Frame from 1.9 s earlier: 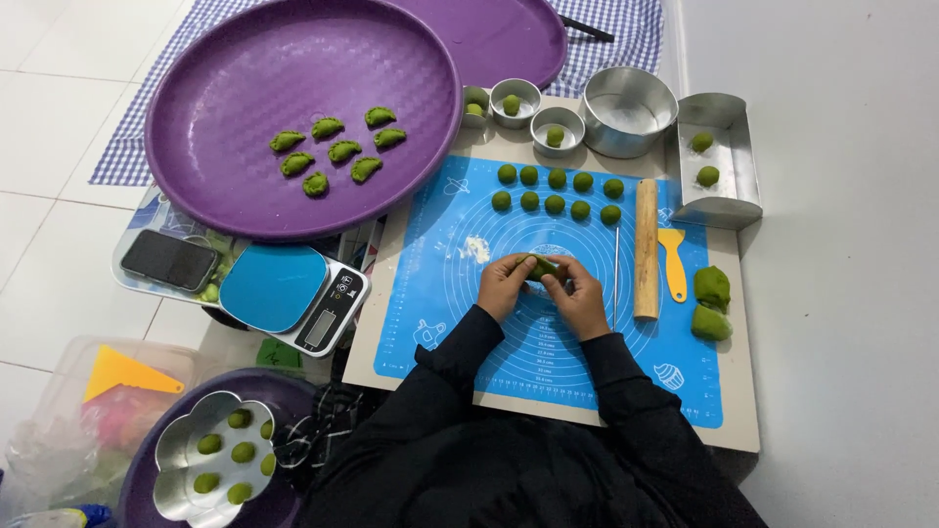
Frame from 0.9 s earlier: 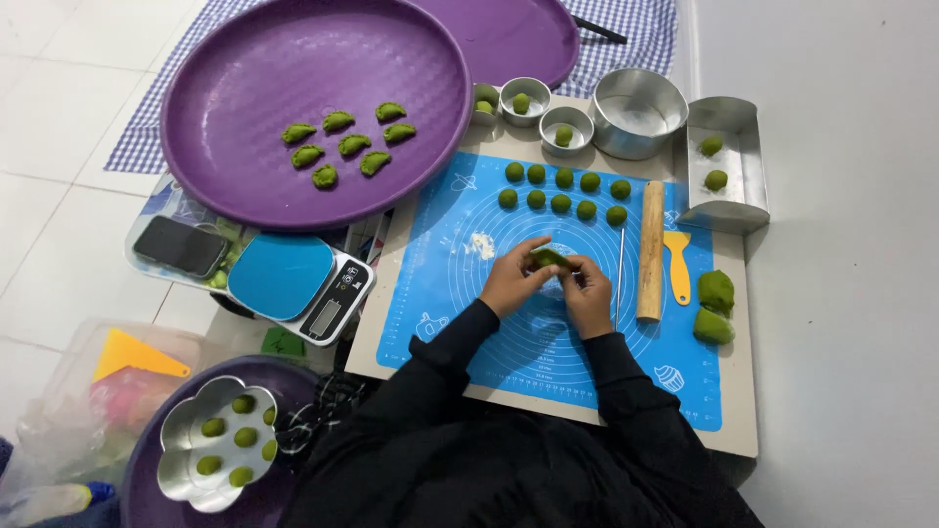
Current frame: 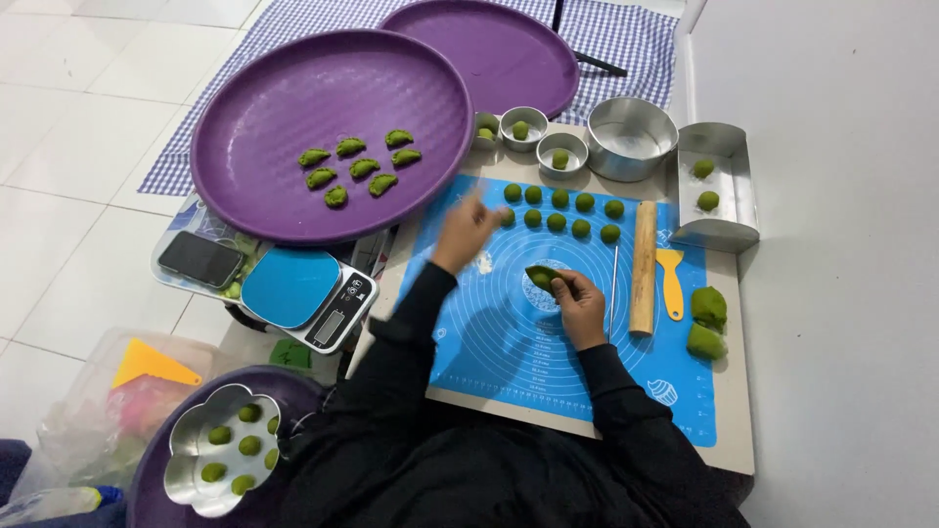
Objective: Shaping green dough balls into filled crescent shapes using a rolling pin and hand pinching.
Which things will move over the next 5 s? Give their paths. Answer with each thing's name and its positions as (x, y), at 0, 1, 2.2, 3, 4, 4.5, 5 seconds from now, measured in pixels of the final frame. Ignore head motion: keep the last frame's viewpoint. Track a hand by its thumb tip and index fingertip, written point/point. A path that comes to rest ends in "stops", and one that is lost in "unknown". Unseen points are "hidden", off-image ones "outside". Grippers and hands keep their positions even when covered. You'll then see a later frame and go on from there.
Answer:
green dough dumpling: (543, 277) (534, 275) (537, 284) (544, 290) (545, 300) stops
left hand: (500, 211)/(486, 181) (541, 281)/(547, 278) (545, 289)/(549, 279) (547, 306)/(550, 273) (557, 311)/(556, 293) stops
right hand: (554, 277)/(549, 272) (548, 275)/(541, 272) (547, 278)/(545, 278) (565, 275)/(546, 282) (550, 283)/(549, 285) (546, 285)/(546, 294) (542, 289)/(543, 294)

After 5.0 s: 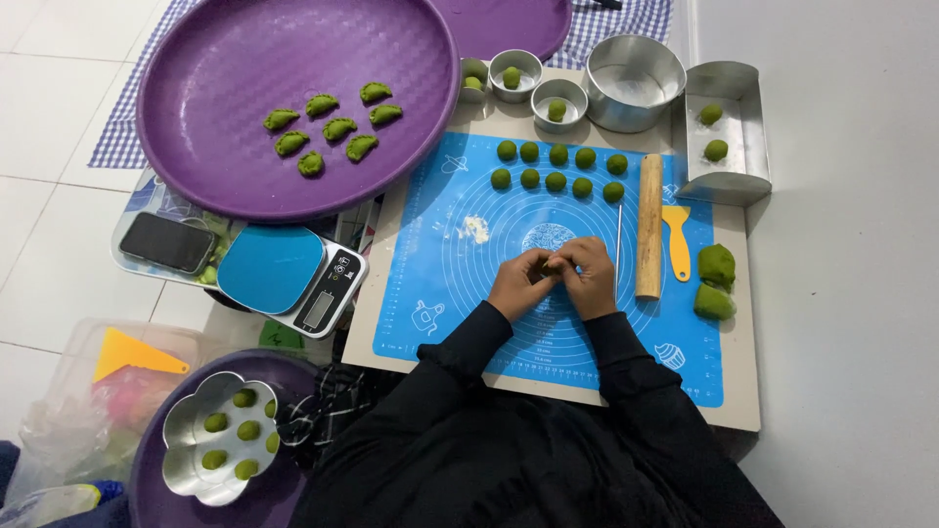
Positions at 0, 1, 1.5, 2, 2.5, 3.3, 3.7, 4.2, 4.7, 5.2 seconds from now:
green dough dumpling: (549, 268) (547, 260) (550, 257) (544, 254) (546, 290) (544, 290) stops
thin metal rod: (619, 246) (619, 246) (619, 246) (619, 246) (619, 246) (593, 272) (558, 301) (545, 309) stops
left hand: (559, 273)/(561, 260) (550, 260)/(547, 256) (544, 254)/(548, 248) (540, 249)/(540, 250) (545, 304)/(541, 266) (566, 361)/(552, 305) (539, 319)/(519, 273) (546, 334)/(526, 286) (538, 361)/(521, 307) (536, 356)/(520, 308)
right hand: (549, 257)/(550, 261) (554, 250)/(555, 261) (561, 244)/(562, 265) (551, 246)/(558, 258) (558, 265)/(565, 266) (605, 295)/(615, 298) (570, 309)/(575, 312) (561, 314)/(567, 321) (556, 341)/(556, 332) (574, 318)/(574, 318)

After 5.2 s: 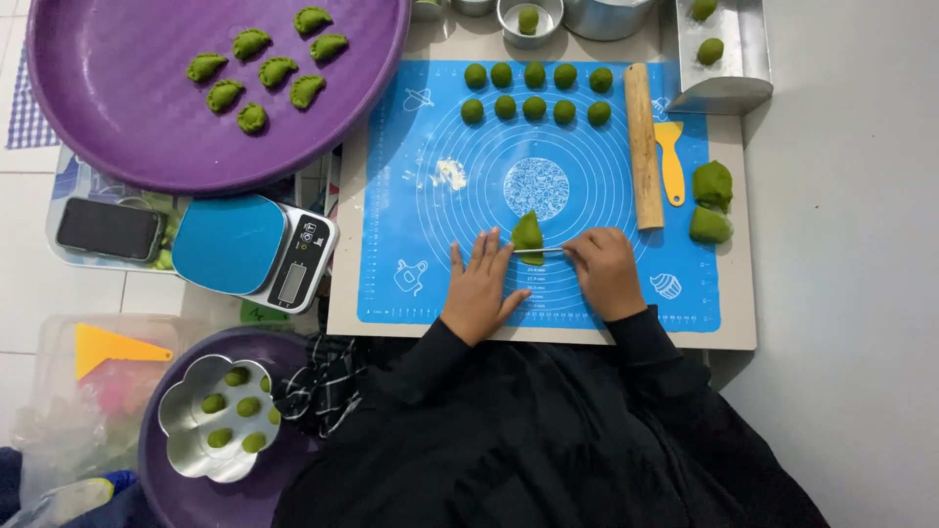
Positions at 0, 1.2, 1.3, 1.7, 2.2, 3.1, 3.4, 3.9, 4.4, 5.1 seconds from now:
thin metal rod: (534, 249) (528, 248) (525, 248) (509, 246) (523, 217) (519, 211) (520, 210) (503, 199) (498, 198) (538, 154)
left hand: (530, 292)/(508, 244) (530, 288)/(520, 207) (527, 293)/(514, 211) (516, 295)/(497, 221) (552, 283)/(501, 224) (568, 298)/(519, 235) (564, 294)/(513, 233) (536, 258)/(484, 210) (531, 247)/(487, 191) (512, 212)/(482, 162)
right hand: (566, 248)/(566, 247) (538, 265)/(541, 269) (533, 269)/(539, 277) (525, 278)/(520, 277) (546, 199)/(550, 204) (525, 184)/(534, 184) (527, 191)/(537, 188) (509, 176)/(524, 173) (533, 187)/(548, 184) (536, 200)/(531, 198)

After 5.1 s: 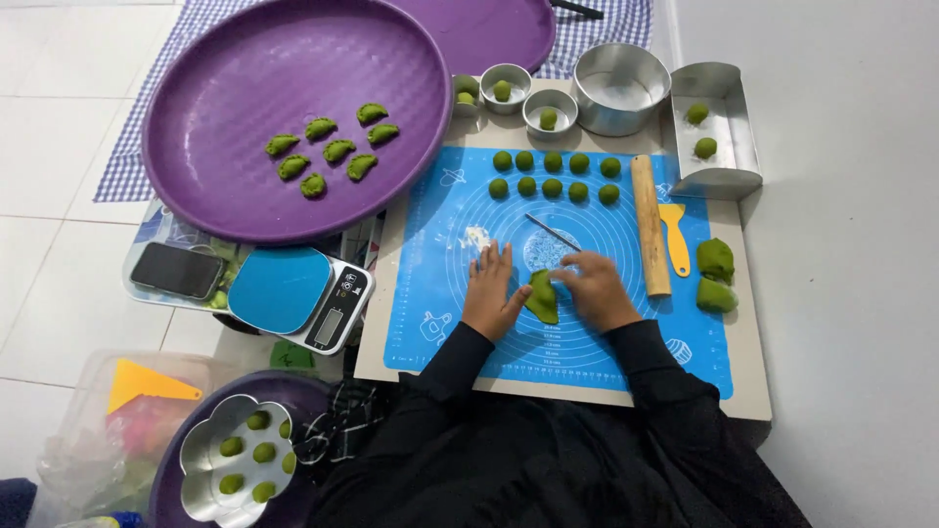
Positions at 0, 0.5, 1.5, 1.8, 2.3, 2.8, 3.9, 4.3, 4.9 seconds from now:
green dough dumpling: (541, 298) (540, 296) (543, 258) (539, 252) (536, 264) (537, 266) (536, 273) (542, 279) (535, 273)
thin metal rod: (559, 236) (579, 236) stops
left hand: (533, 285)/(508, 241) (525, 276)/(504, 238) (491, 266)/(495, 235) (531, 269)/(529, 247) (542, 271)/(540, 259) (544, 279)/(533, 252) (545, 279)/(540, 270) (554, 287)/(548, 276) (547, 277)/(539, 273)
right hand: (555, 277)/(550, 275) (545, 283)/(540, 283) (543, 263)/(541, 250) (527, 261)/(544, 248) (542, 252)/(539, 256) (542, 252)/(535, 248) (535, 264)/(542, 273) (536, 265)/(537, 267) (539, 261)/(537, 266)

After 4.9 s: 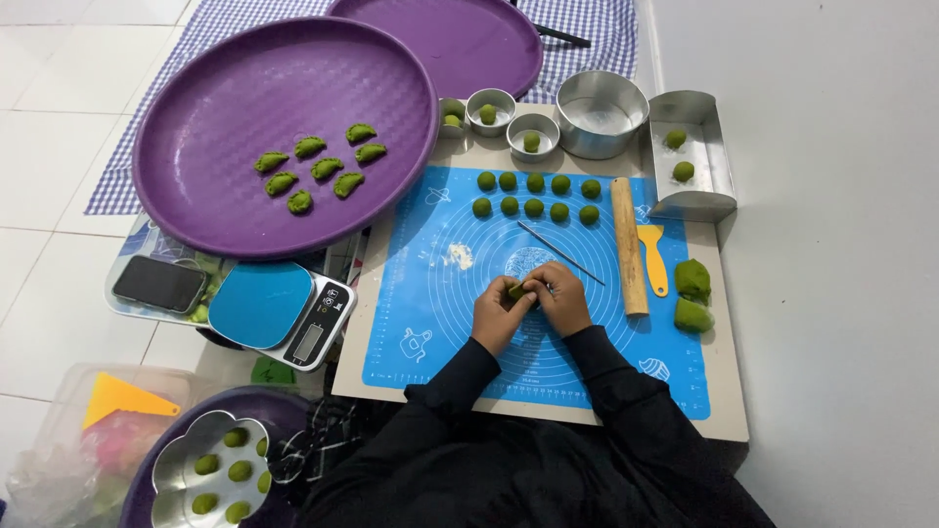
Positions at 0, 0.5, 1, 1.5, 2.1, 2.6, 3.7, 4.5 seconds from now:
left hand: (532, 295)/(524, 291) (507, 280)/(506, 278) (497, 275)/(502, 277) (519, 287)/(519, 285) (527, 298)/(504, 269) (527, 296)/(504, 273) (534, 305)/(529, 285) (530, 302)/(523, 282)
right hand: (524, 279)/(522, 284) (520, 281)/(520, 285) (521, 281)/(523, 287) (511, 287)/(513, 273) (522, 277)/(524, 267) (536, 266)/(524, 257) (531, 271)/(528, 265) (531, 276)/(529, 280)

